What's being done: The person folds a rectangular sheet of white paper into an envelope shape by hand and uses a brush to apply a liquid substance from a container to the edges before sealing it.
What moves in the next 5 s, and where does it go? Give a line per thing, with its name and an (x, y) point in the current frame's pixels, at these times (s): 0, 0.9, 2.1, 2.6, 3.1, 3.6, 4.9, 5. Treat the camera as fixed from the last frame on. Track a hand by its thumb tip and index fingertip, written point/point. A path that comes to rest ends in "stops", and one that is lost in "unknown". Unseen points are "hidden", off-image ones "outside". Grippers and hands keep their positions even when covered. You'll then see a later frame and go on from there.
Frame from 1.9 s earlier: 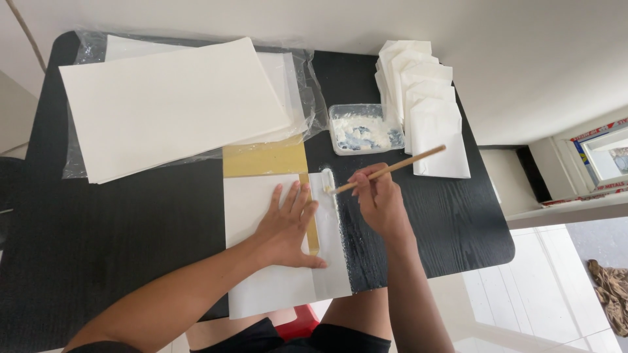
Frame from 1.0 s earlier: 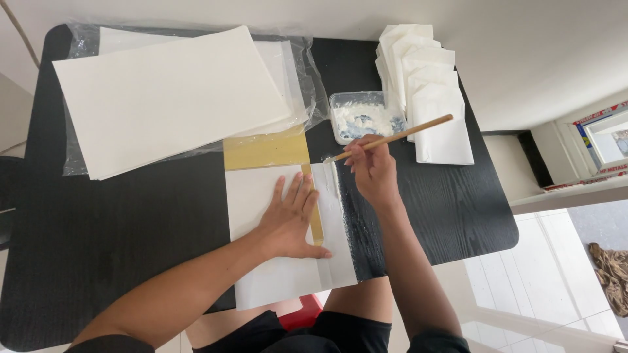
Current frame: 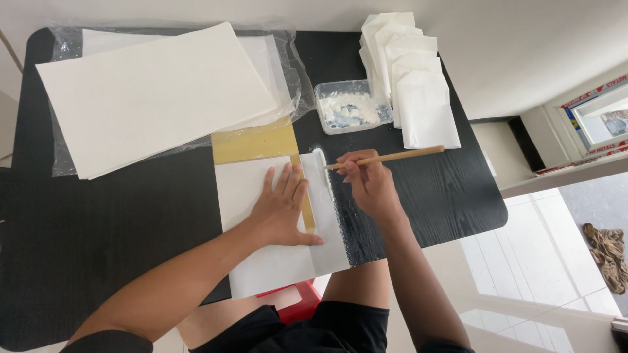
wooden-handled brush: (384, 158) (385, 176) (401, 227) (424, 233) (409, 230) (418, 214) (397, 82) (388, 83)
left hand: (325, 243)/(305, 185) (325, 243)/(305, 186) (327, 238)/(308, 186) (325, 231)/(306, 180) (326, 215)/(309, 177) (319, 210)/(310, 173) (317, 204)/(306, 172) (318, 202)/(306, 171)
right hand: (348, 163)/(348, 162) (349, 186)/(349, 185) (367, 225)/(364, 216) (383, 241)/(376, 231) (369, 222)/(363, 216) (380, 235)/(371, 240) (369, 90)/(367, 90) (358, 91)/(359, 93)

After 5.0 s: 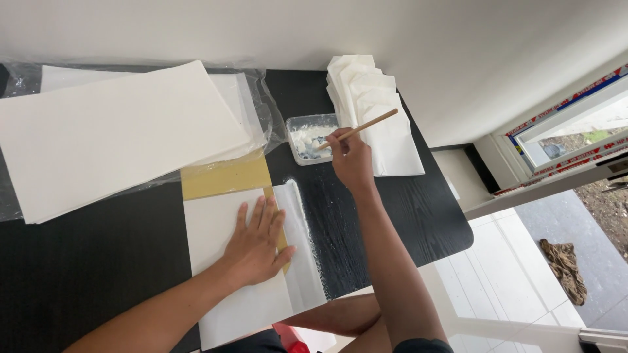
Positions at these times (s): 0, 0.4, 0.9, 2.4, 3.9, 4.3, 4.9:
wooden-handled brush: (356, 130) (353, 133) (389, 143) (400, 275) (410, 300) (411, 281) (386, 213)
left hand: (294, 248)/(281, 215) (293, 248)/(281, 215) (293, 248)/(282, 214) (298, 240)/(287, 210) (301, 238)/(290, 205) (300, 239)/(289, 206) (306, 241)/(290, 204)
right hand: (329, 138)/(330, 139) (328, 138)/(327, 139) (362, 138)/(360, 137) (356, 275)/(349, 273) (370, 284)/(356, 276) (380, 298)/(365, 301) (347, 223)/(341, 231)

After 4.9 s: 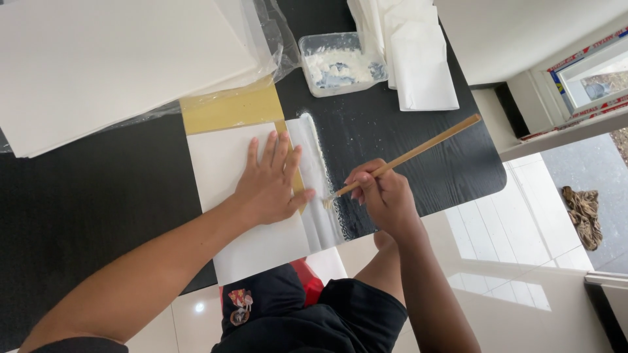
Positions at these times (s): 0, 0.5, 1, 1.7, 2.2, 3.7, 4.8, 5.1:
wooden-handled brush: (402, 160) (370, 120) (364, 118) (395, 172) (448, 135) (380, 91) (304, 66) (308, 77)
right hand: (358, 172)/(351, 181) (333, 124)/(328, 129) (330, 111)/(324, 111) (353, 185)/(349, 196) (394, 147)/(376, 156) (398, 107)/(388, 106) (291, 83)/(293, 72) (299, 95)/(307, 56)

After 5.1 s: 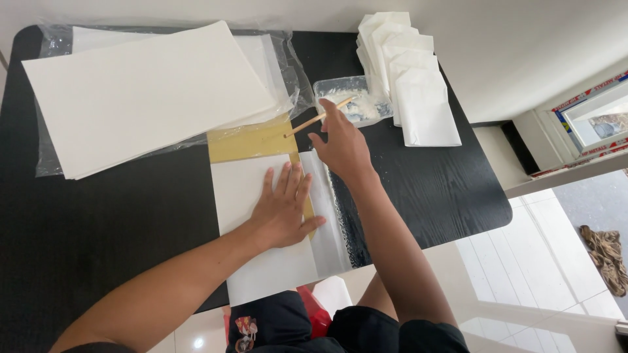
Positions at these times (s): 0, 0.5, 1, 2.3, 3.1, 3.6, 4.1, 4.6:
folded white paper sheet: (279, 227) (279, 227) (279, 227) (279, 233) (280, 234) (268, 234) (260, 232) (261, 229)
left hand: (324, 217)/(307, 179) (305, 214)/(288, 174) (281, 216)/(251, 178) (278, 213)/(249, 174) (280, 214)/(251, 175) (290, 220)/(274, 181) (287, 223)/(289, 184) (289, 221)/(291, 190)
right hand: (313, 137)/(322, 103) (320, 161)/(305, 155) (305, 161)/(303, 158) (306, 165)/(321, 173) (318, 196)/(331, 201) (325, 183)/(317, 193) (308, 218)/(305, 191) (303, 234)/(309, 207)

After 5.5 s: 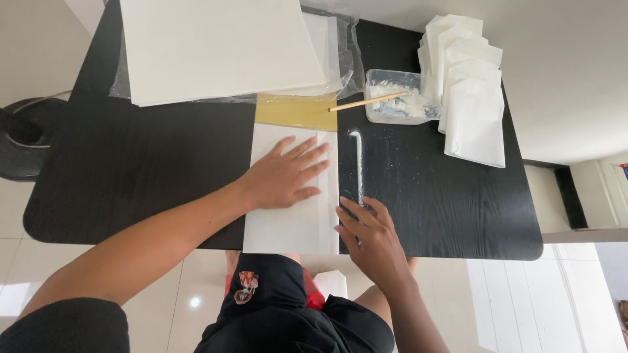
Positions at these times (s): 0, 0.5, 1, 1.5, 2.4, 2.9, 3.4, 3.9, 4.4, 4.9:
folded white paper sheet: (293, 189) (292, 180) (294, 178) (296, 170) (293, 182) (293, 183) (293, 180) (293, 178) (291, 178) (295, 189)
left hand: (319, 191)/(329, 166) (309, 256)/(321, 225) (322, 271)/(327, 239) (326, 272)/(333, 233) (247, 259)/(255, 224) (277, 247)/(269, 205) (291, 240)/(281, 198) (278, 234)/(280, 197) (280, 230)/(284, 200) (265, 213)/(281, 198)
right hand: (340, 229)/(337, 212) (326, 242)/(332, 202) (334, 154)/(331, 135) (328, 148)/(324, 128) (329, 255)/(331, 215) (310, 250)/(318, 209) (310, 233)/(303, 204) (295, 234)/(299, 205) (321, 229)/(308, 198) (308, 215)/(312, 192)

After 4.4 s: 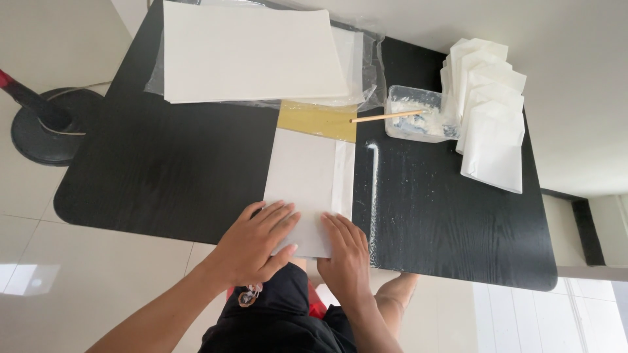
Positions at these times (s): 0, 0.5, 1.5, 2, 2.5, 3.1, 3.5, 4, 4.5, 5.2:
folded white paper sheet: (309, 195) (312, 206) (311, 209) (313, 208) stops
left hand: (294, 248)/(299, 217) (279, 228)/(297, 214) (316, 207)/(308, 198) (322, 198)/(313, 201) (301, 218)/(306, 198) (315, 197)/(317, 194) (321, 199)/(320, 200) (303, 219)/(309, 200) (307, 220)/(317, 194) (311, 265)/(310, 226)
right hand: (334, 249)/(324, 217) (322, 234)/(328, 211) (323, 241)/(337, 210) (322, 238)/(337, 208) (321, 236)/(323, 205) (322, 226)/(332, 200) (321, 226)/(329, 206) (320, 228)/(321, 204) (320, 223)/(320, 201) (319, 218)/(317, 195)

